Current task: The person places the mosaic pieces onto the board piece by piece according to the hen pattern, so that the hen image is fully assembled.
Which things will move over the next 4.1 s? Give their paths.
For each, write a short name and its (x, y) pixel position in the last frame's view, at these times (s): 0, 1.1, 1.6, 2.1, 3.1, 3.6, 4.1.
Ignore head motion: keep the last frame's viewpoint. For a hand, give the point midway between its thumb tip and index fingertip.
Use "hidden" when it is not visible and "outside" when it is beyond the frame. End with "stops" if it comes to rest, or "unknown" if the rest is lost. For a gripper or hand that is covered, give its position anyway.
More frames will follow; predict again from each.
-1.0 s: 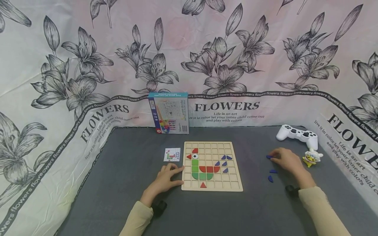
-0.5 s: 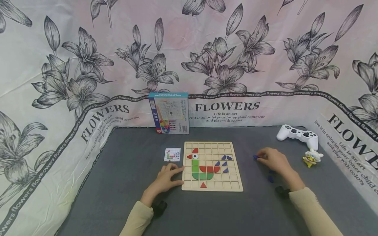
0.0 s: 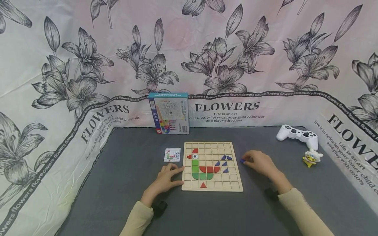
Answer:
blue mosaic piece: (243, 161) (230, 164) stops
blue mosaic piece: (274, 171) (274, 171) hidden hidden (269, 167) (258, 166) (239, 169)
right hand: (245, 160) (237, 165) (255, 169) (270, 174) (270, 168) (260, 168) (241, 168)

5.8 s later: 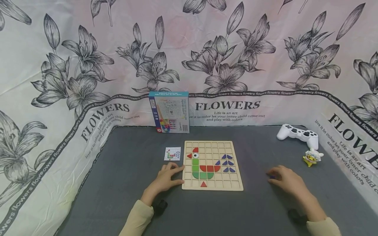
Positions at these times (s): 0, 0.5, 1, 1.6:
blue mosaic piece: (271, 177) (270, 176) (254, 174) (235, 176)
right hand: (269, 177) (272, 177) (256, 174) (238, 176)

